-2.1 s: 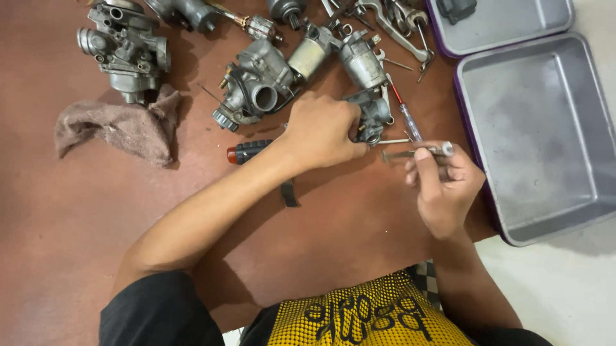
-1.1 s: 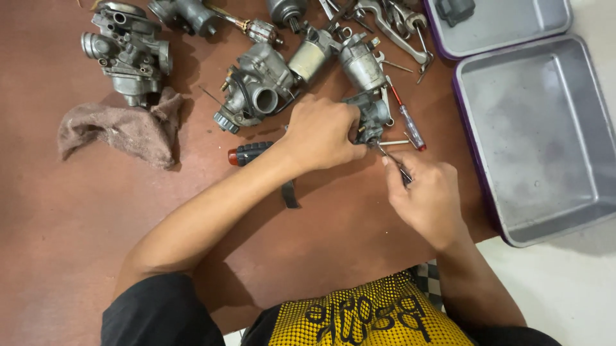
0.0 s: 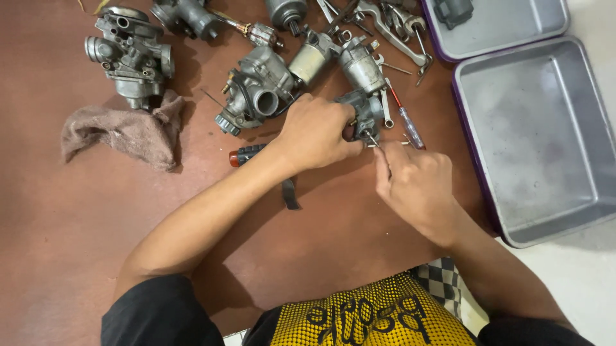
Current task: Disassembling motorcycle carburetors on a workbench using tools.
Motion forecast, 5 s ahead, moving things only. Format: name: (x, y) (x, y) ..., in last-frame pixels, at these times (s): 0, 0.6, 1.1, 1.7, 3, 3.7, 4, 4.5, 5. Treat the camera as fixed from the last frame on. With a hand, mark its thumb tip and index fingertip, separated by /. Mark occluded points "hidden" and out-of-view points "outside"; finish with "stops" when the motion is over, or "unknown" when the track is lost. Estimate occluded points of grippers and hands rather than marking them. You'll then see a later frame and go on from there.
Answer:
small open-end wrench: (375, 145) (374, 145) (375, 139) (375, 140) (385, 56) (390, 54) stops
small dark gray carburetor body: (362, 113) (362, 111) (358, 110) (360, 112) (356, 109) (359, 105) stops
left hand: (362, 148)/(339, 137) (362, 145)/(340, 136) (355, 143)/(337, 138) (355, 146)/(339, 140) (351, 138)/(331, 135) (355, 135)/(335, 133) (353, 134)/(334, 129) stops
right hand: (378, 152)/(387, 156) (374, 149)/(379, 150) (381, 145)/(380, 147) (389, 141)/(383, 140) (396, 68)/(399, 60) (394, 17)/(390, 3) outside outside (371, 3)/outside

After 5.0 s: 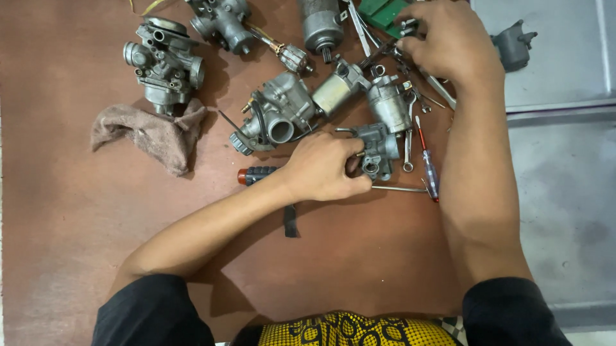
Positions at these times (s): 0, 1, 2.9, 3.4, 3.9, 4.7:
small dark gray carburetor body: (374, 148) (376, 146) hidden hidden hidden (522, 66)
left hand: (362, 178)/(345, 171) (359, 177)/(343, 163) (332, 132)/(308, 111) (330, 132)/(309, 110) (325, 123)/(301, 107) (322, 126)/(301, 105)
right hand: (410, 48)/(405, 19) (421, 52)/(430, 23) unknown

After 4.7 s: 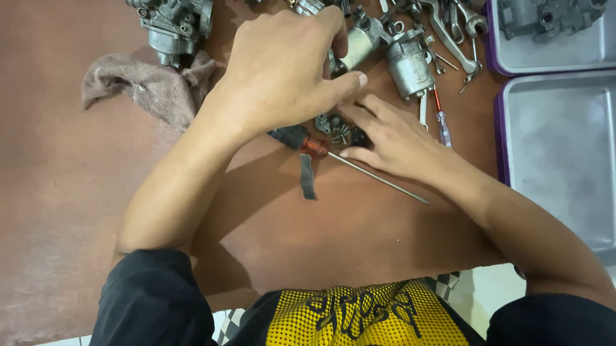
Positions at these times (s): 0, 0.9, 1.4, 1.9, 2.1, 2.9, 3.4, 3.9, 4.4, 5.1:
small black cover plate: (361, 139) hidden hidden hidden hidden hidden (378, 152) stops
right hand: (347, 154)/(342, 106) (355, 139)/(341, 125) (358, 139)/(350, 128) (360, 140)/(355, 127) (359, 142)/(353, 127) (357, 131)/(349, 128) (373, 122)/(363, 117) (368, 130)/(365, 125) (379, 142)/(370, 138) (379, 136)/(370, 127)

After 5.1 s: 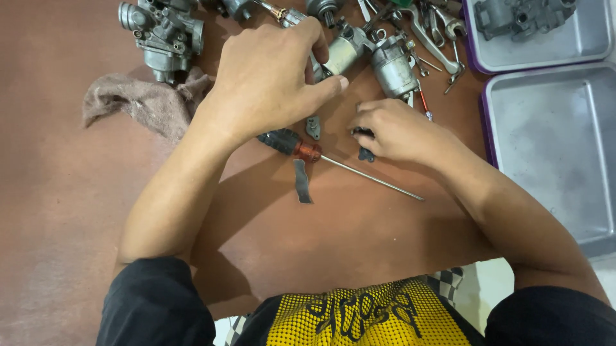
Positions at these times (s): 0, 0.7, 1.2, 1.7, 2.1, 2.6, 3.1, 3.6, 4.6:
left hand: (331, 79)/(313, 58) (330, 80)/(311, 58) (346, 92)/(326, 70) (346, 91)/(325, 73) (348, 91)/(325, 75) (348, 91)/(327, 74) (348, 91)/(326, 76) (348, 92)/(326, 75) (347, 88)/(327, 67)
right hand: (366, 140)/(357, 131) (369, 138)/(358, 133) (373, 136)/(363, 130) (380, 145)/(365, 133) (376, 140)/(374, 136) (375, 141)/(371, 135) (375, 134)/(378, 132) (378, 135)/(379, 130) (489, 53)/(484, 37)

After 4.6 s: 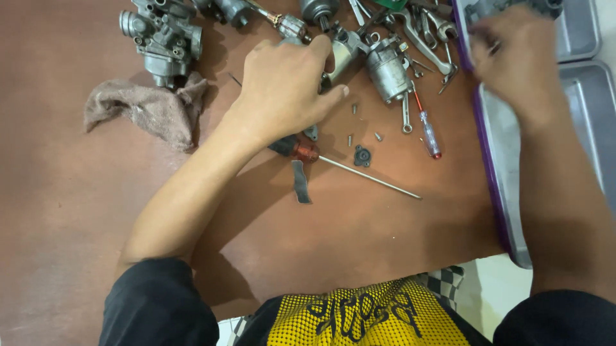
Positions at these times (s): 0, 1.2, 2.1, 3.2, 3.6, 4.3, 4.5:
small metal screw: (349, 140) (338, 148) (344, 147) hidden hidden hidden hidden
left hand: (339, 87)/(318, 67) (320, 71)/(310, 40) (317, 72)/(304, 49) (317, 71)/(305, 49) (317, 72)/(305, 50) (314, 72)/(303, 45) (311, 75)/(306, 28)
right hand: (476, 50)/(470, 35) (347, 149)/(350, 146) (362, 150)/(361, 145) (403, 115)/(393, 101) (503, 49)/(506, 37) (413, 49)/(409, 33) (379, 53)/(374, 39)

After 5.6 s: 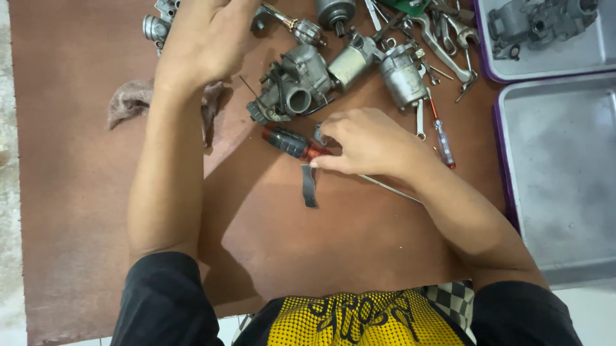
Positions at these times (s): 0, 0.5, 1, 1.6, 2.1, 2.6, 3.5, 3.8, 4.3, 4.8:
screwdriver with red and black handle: (302, 147) (304, 149) (375, 85) (450, 20) (472, 16) (462, 18) (458, 20) (458, 21) (459, 21) (476, 20)
silver carburetor with ribbed cap and needle: (295, 84) (295, 84) (295, 84) (295, 84) (303, 78) (301, 85) (295, 88) (295, 88) (299, 90) (328, 96)
left hand: outside/(253, 32) outside/(250, 9) outside/(234, 37) (319, 59)/(305, 17) (305, 101)/(306, 43) (287, 112)/(307, 59) (274, 114)/(305, 65) (273, 115)/(305, 66) (289, 114)/(304, 65) (314, 118)/(314, 67)
right hand: (319, 163)/(337, 148) (314, 166)/(328, 151) (390, 119)/(376, 94) (448, 38)/(450, 8) (474, 27)/outside (458, 30)/outside (455, 34)/(459, 4) (454, 34)/(458, 3) (455, 35)/(461, 3) (478, 30)/outside

